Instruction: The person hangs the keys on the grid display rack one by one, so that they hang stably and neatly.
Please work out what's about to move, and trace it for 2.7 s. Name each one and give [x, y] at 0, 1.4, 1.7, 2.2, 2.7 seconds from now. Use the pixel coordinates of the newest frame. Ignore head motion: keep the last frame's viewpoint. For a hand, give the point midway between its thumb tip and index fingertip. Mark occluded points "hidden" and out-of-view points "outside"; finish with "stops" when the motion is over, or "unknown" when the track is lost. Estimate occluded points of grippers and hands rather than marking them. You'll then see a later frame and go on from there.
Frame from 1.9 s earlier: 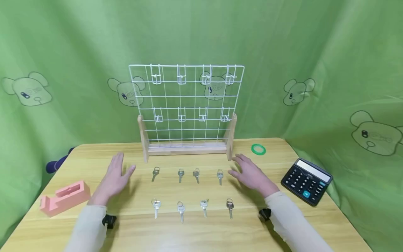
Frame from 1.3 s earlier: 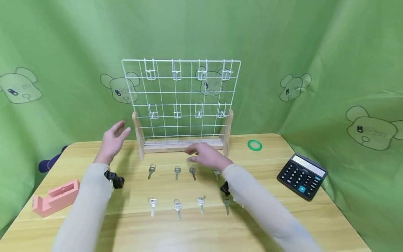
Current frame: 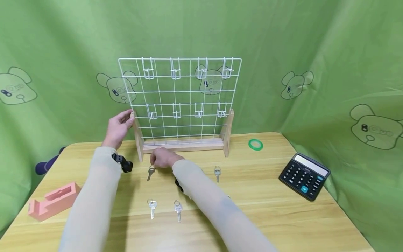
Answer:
metal key with ring: [151, 172] [158, 154] [157, 150] [160, 141] [161, 128]
right hand: [164, 165] [167, 148] [166, 141] [169, 133] [169, 120]

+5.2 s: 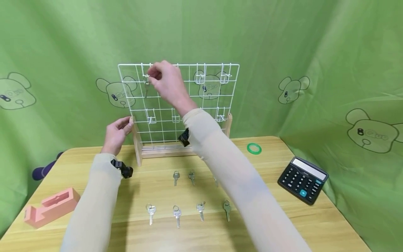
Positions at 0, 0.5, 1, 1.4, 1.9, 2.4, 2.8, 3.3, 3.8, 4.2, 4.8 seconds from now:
metal key with ring: [176, 178] [176, 178] [176, 178] [176, 178] [176, 178] [176, 178] [175, 177] [176, 177] [176, 177] [176, 177] [179, 169]
right hand: [160, 78] [167, 99] [181, 131] [188, 150] [189, 161] [185, 168] [185, 172] [187, 172] [188, 170] [187, 167] [188, 162]

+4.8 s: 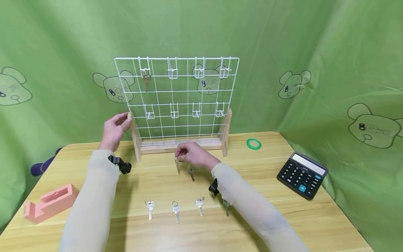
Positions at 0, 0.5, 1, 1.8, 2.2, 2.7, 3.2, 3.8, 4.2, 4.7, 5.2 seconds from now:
metal key with ring: [178, 165] [178, 158] [177, 151] [175, 135] [176, 122] [177, 110] [177, 97] [175, 85] stops
right hand: [187, 158] [188, 152] [186, 143] [185, 127] [186, 113] [187, 101] [187, 86] [186, 73] [186, 71] [187, 75] [195, 96]

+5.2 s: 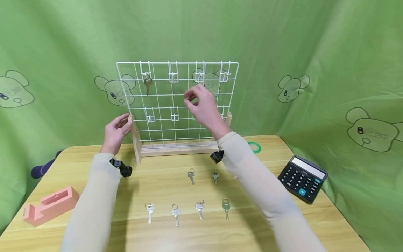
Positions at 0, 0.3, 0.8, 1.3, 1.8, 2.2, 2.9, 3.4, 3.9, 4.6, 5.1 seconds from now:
metal key with ring: [191, 176] [191, 176] [191, 176] [191, 176] [191, 176] [191, 176] [191, 176] [193, 176] [193, 171] [193, 163] [195, 154]
right hand: [195, 99] [197, 116] [201, 141] [203, 158] [203, 166] [202, 168] [203, 168] [202, 168] [203, 163] [204, 154] [205, 146]

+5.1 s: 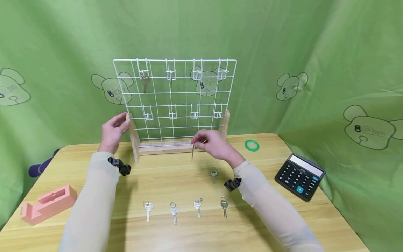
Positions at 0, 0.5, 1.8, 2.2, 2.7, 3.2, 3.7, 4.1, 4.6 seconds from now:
metal key with ring: [193, 153] [196, 142] [201, 103] [200, 94] [202, 84] [201, 84] stops
right hand: [203, 144] [207, 133] [212, 95] [213, 84] [213, 73] [213, 75] [215, 80] [217, 96] [221, 117]

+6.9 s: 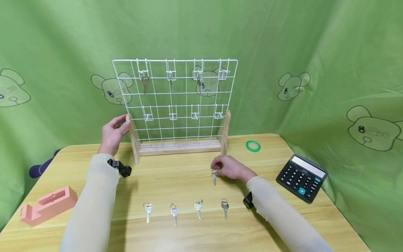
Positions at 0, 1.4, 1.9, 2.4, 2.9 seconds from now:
metal key with ring: [214, 177] [215, 167] [215, 164] [215, 157] [217, 149]
right hand: [223, 170] [226, 158] [224, 154] [225, 147] [228, 138]

